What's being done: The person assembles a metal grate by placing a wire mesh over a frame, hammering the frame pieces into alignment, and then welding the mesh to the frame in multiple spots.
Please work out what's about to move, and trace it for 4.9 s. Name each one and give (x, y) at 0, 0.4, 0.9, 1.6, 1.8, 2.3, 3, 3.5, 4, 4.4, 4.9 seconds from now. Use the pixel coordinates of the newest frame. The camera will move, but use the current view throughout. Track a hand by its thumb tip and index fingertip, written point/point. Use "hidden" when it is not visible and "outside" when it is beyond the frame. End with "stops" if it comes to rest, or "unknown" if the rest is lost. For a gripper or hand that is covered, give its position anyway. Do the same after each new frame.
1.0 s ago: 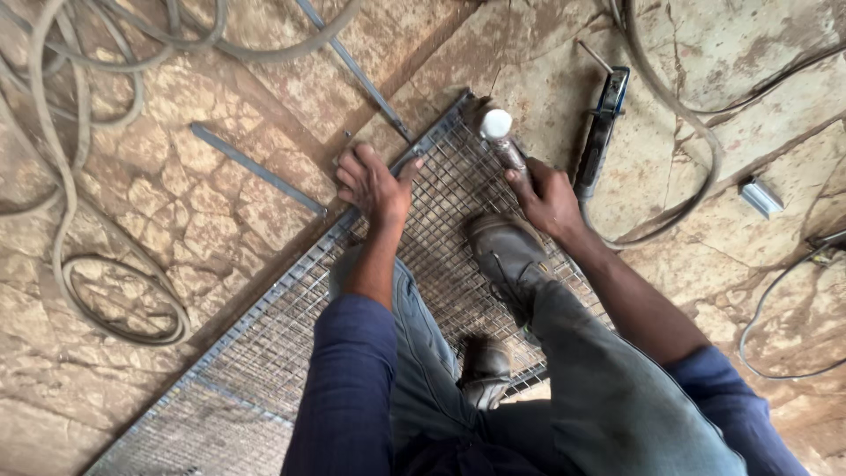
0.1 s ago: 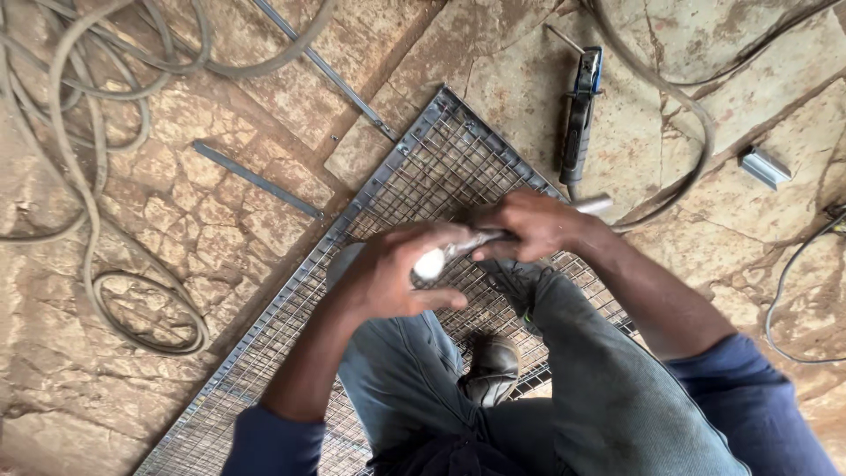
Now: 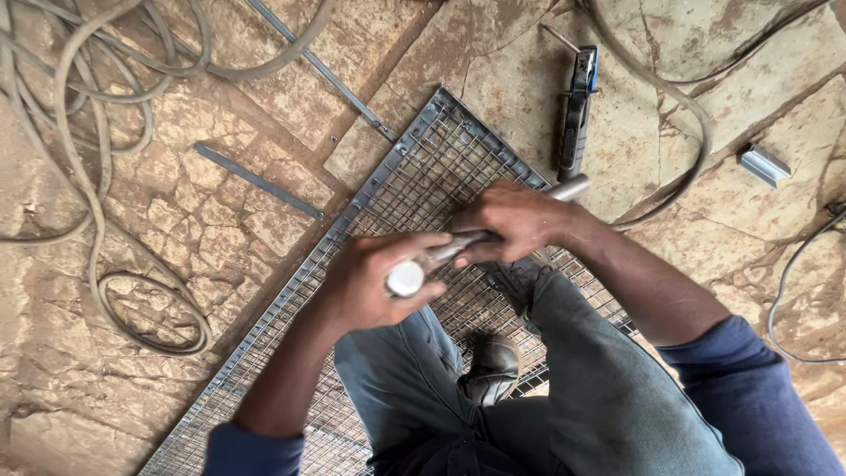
metal hammer: (456, 246) (383, 192) (406, 185) (424, 189) (413, 182) (402, 181) (406, 168) (413, 172) (417, 159) (423, 163) (415, 155)
blue and black welding electrode holder: (576, 112) (576, 112) (578, 111) (573, 109) (574, 108) (570, 109) (557, 127) (549, 133) (532, 131) (531, 136) (500, 164)
left hand: (443, 292)/(442, 243) (368, 237)/(360, 206) (401, 250)/(384, 202) (418, 254)/(402, 213) (407, 248)/(394, 208) (403, 241)/(384, 196) (398, 226)/(378, 186) (407, 231)/(391, 194) (419, 208)/(392, 169) (424, 206)/(400, 176) (419, 201)/(388, 166)
right hand: (464, 265)/(466, 247) (581, 117)/(634, 78) (564, 129)/(601, 95) (557, 132)/(591, 103) (557, 130)/(591, 101) (554, 130)/(588, 101) (553, 144)/(559, 117) (540, 151)/(551, 123) (522, 152)/(533, 125) (516, 165)/(528, 134) (486, 199)/(515, 145)

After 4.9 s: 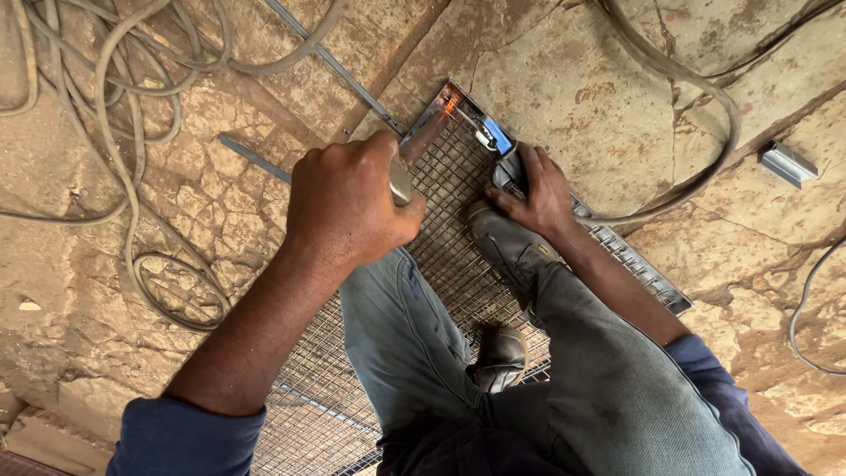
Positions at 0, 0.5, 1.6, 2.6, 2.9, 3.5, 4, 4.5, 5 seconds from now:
metal hammer: (411, 149) (415, 150) (414, 149) (417, 148) (418, 148) (369, 224) (363, 224) (364, 217) (350, 240)
blue and black welding electrode holder: (506, 159) (504, 156) (504, 156) (507, 153) (529, 137) (544, 142) (535, 151) (536, 139) (549, 153)
left hand: (414, 193)/(386, 159) (421, 196)/(389, 160) (420, 198)/(389, 161) (425, 189)/(397, 154) (426, 193)/(396, 152) (371, 286)/(348, 253) (378, 278)/(350, 247) (382, 256)/(349, 235) (360, 270)/(332, 256)
right hand: (491, 193)/(522, 140) (489, 189)/(520, 137) (489, 188)/(517, 137) (490, 186)/(523, 136) (506, 171)/(544, 125) (523, 171)/(545, 140) (515, 185)/(538, 140) (517, 174)/(540, 130) (528, 186)/(552, 151)

